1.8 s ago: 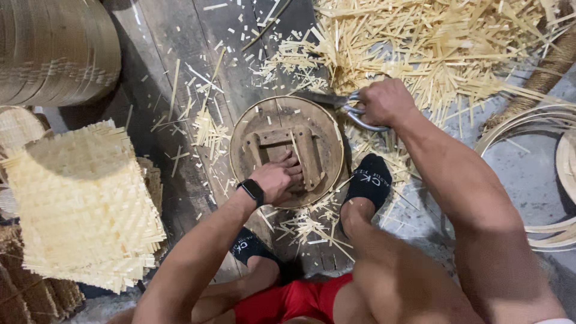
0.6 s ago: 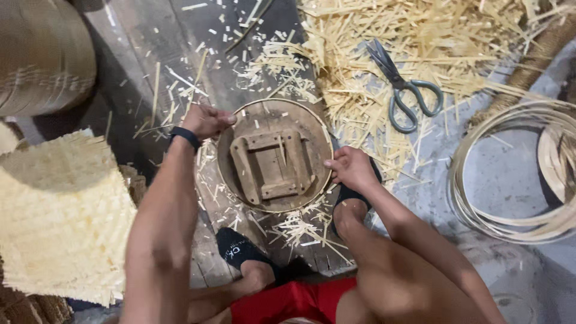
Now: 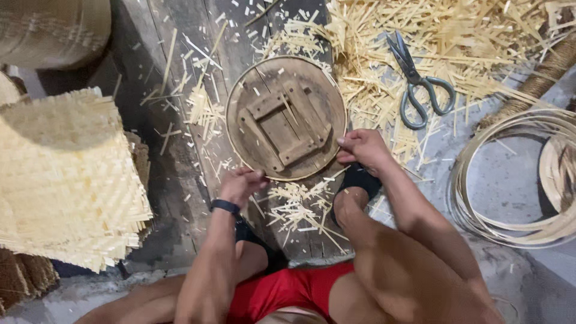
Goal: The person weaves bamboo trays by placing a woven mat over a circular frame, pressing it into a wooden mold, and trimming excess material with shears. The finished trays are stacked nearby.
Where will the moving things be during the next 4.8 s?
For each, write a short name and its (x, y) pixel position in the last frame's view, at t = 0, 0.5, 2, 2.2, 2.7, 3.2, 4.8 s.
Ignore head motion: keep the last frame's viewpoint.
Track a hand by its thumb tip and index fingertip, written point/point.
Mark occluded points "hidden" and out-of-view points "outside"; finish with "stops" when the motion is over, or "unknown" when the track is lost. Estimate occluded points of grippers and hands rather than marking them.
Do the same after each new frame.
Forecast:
round wooden mold: (285, 118) (286, 117) (294, 132) (293, 135) (299, 126) (291, 127) (318, 99)
round woven bamboo tray: (285, 119) (286, 118) (296, 132) (294, 135) (299, 127) (299, 122) hidden
left hand: (257, 166)/(252, 167) (263, 168)/(250, 164) (338, 92)/(339, 80) (343, 96)/(338, 86) (224, 88)/(233, 113) (201, 122)/(231, 119) unknown
right hand: (340, 138)/(342, 141) (355, 139)/(353, 133) (363, 136)/(371, 130) (342, 142)/(348, 145) (297, 179)/(304, 156) (294, 176)/(302, 150) (362, 79)/(333, 81)

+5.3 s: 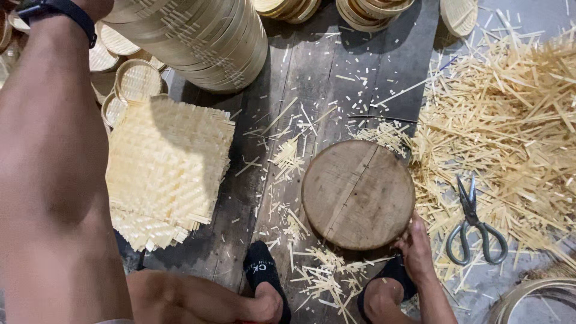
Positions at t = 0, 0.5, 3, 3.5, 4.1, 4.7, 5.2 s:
round wooden mold: (357, 194) (356, 194) (339, 188) stops
square woven bamboo mat: (164, 166) (164, 166) (164, 166) (164, 166) (164, 166) (155, 161) (339, 191)
right hand: (419, 223)/(406, 212) (390, 223)/(383, 224) (384, 231)/(372, 235) (385, 231)/(374, 234) (385, 228)/(373, 230) (385, 224)/(374, 225) (417, 221)/(403, 214)

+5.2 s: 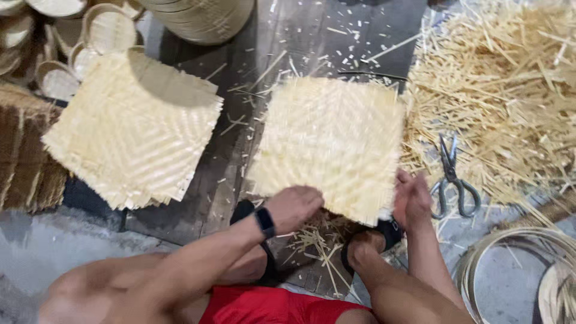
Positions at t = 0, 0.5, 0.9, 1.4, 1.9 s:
square woven bamboo mat: (328, 146) (331, 150) (341, 149) (333, 150) (317, 162)
left hand: (313, 202)/(319, 198) (280, 145)/(268, 147) (298, 169)/(297, 168) (283, 150)/(268, 140) (312, 217)/(304, 160)
right hand: (400, 177)/(387, 172) (376, 181)/(389, 172) (329, 187)/(335, 158) (328, 186)/(333, 157) (407, 210)/(429, 199)

